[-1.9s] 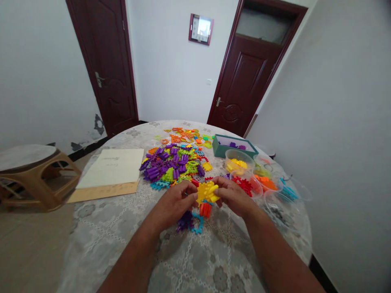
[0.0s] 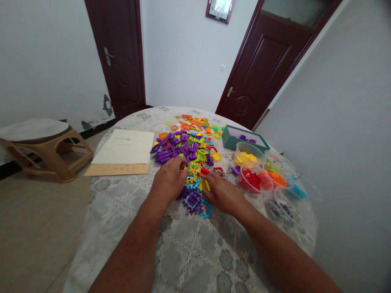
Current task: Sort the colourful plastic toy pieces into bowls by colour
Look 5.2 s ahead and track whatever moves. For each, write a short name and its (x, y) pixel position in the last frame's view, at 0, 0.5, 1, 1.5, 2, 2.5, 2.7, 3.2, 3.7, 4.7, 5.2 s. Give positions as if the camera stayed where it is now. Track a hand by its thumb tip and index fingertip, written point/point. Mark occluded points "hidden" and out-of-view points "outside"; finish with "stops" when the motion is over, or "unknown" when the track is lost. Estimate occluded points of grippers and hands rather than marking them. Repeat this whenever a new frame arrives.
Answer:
small bunch of yellow toy pieces: (205, 185) (211, 179) (210, 180) (212, 183) (219, 183) (256, 150) (248, 159) stops
bunch of blue toy frames and rings: (216, 185) (216, 185) (216, 185) (216, 185) (216, 185) (216, 185) (216, 185) (216, 185) (216, 185) (214, 182) (197, 169)
left hand: (186, 170)/(188, 165) (188, 181)/(193, 168) (204, 176)/(203, 175) (208, 181)/(210, 177) (200, 171)/(200, 170) (200, 171)/(199, 170) (197, 169)/(196, 168) (197, 169)/(196, 168) (197, 171)/(197, 169) (209, 183)/(212, 180) (198, 169)/(195, 166)
right hand: (206, 191)/(200, 180) (211, 188)/(208, 174) (208, 191)/(208, 170) (215, 182)/(213, 180) (222, 183)/(217, 178) (257, 152)/(253, 145) (255, 148)/(253, 143) (250, 151)/(243, 150) (223, 188)/(220, 177) (220, 183)/(214, 176) (219, 188)/(219, 185)

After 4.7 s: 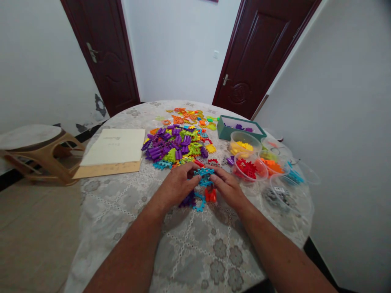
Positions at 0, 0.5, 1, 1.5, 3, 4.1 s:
bunch of blue toy frames and rings: (205, 175) (186, 163) (186, 163) (185, 160) (202, 166) (183, 160)
left hand: (199, 176)/(203, 173) (187, 163)/(185, 160) (190, 165)/(189, 158) (188, 164)/(185, 153) (192, 161)/(190, 156) (186, 159)/(183, 158)
right hand: (211, 176)/(205, 168) (213, 180)/(214, 177) (214, 179)/(215, 178) (216, 175)/(217, 176) (211, 174)/(211, 171) (205, 205)/(204, 195)

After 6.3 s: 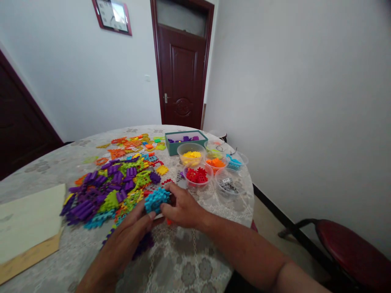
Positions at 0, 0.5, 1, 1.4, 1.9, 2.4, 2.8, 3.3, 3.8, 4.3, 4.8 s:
bunch of blue toy frames and rings: (157, 200) (236, 149) (233, 163) stops
stack of blue gear pieces: (144, 217) (144, 217) (144, 217) (144, 217) (143, 219) (154, 202) (154, 199) (142, 215) (119, 208) (117, 208) (138, 213)
left hand: (155, 211)/(156, 196) (133, 202)/(135, 194) (118, 204)/(120, 196) (81, 212)/(81, 208) (101, 212)/(104, 210) (131, 230)/(131, 218) (133, 215)/(134, 214) (132, 210)/(139, 210) (117, 212)/(116, 197) (113, 211)/(108, 203) (141, 214)/(139, 200)
right hand: (162, 207)/(161, 197) (237, 152)/(238, 144) (237, 150)/(235, 148) (196, 185)/(192, 184) (150, 225)/(139, 214) (156, 210)/(150, 196) (156, 207)/(150, 193) (148, 222)/(137, 207) (151, 218)/(143, 211) (153, 215)/(151, 212) (145, 223)/(136, 210)

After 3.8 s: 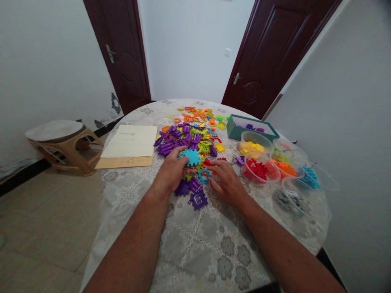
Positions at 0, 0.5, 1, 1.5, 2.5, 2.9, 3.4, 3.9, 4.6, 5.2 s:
stack of blue gear pieces: (191, 157) (190, 156) (204, 168) (209, 167) (216, 165) (226, 174) (340, 168) (312, 178) stops
bunch of purple toy pieces: (198, 199) (198, 199) (198, 199) (198, 199) (198, 199) (198, 199) (198, 199) (198, 199) (199, 199) (213, 175)
left hand: (191, 159)/(191, 148) (189, 157)/(187, 149) (208, 171)/(207, 159) (214, 172)/(215, 159) (218, 172)/(218, 164) (222, 180)/(223, 175) (211, 169)/(209, 162) (187, 147)/(187, 147) (176, 146)/(175, 143) (193, 157)/(193, 157)
right hand: (210, 178)/(206, 169) (211, 177)/(209, 174) (208, 179)/(206, 165) (212, 170)/(211, 160) (219, 169)/(220, 159) (229, 175)/(227, 166) (338, 170)/(340, 161) (340, 169)/(337, 165) (205, 205)/(201, 192) (209, 185)/(210, 167)

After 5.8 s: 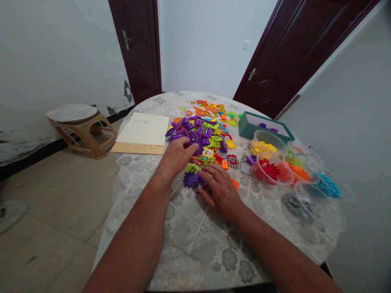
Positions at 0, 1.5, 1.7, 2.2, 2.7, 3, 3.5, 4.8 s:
bunch of purple toy pieces: (197, 149) (205, 156) (205, 154) (215, 161) (200, 150) (204, 152) (215, 162) (222, 168)
left hand: (200, 146)/(195, 150) (207, 155)/(207, 147) (207, 152)/(206, 148) (224, 168)/(221, 156) (208, 152)/(202, 142) (211, 154)/(206, 145) (222, 164)/(219, 153) (227, 176)/(232, 158)
right hand: (202, 190)/(196, 172) (217, 179)/(215, 173) (214, 184)/(213, 176) (222, 173)/(223, 165) (211, 200)/(208, 192) (214, 197)/(209, 191) (228, 163)/(225, 167) (226, 167)/(226, 159)

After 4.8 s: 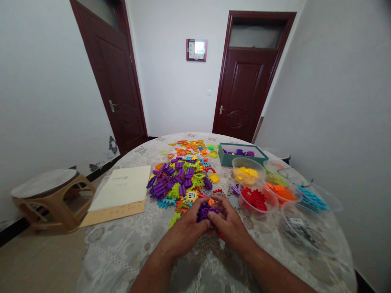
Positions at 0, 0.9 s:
bunch of purple toy pieces: (208, 213) (225, 198)
left hand: (211, 224)/(213, 200) (205, 207)/(205, 197)
right hand: (209, 213)/(210, 202) (227, 193)/(227, 194)

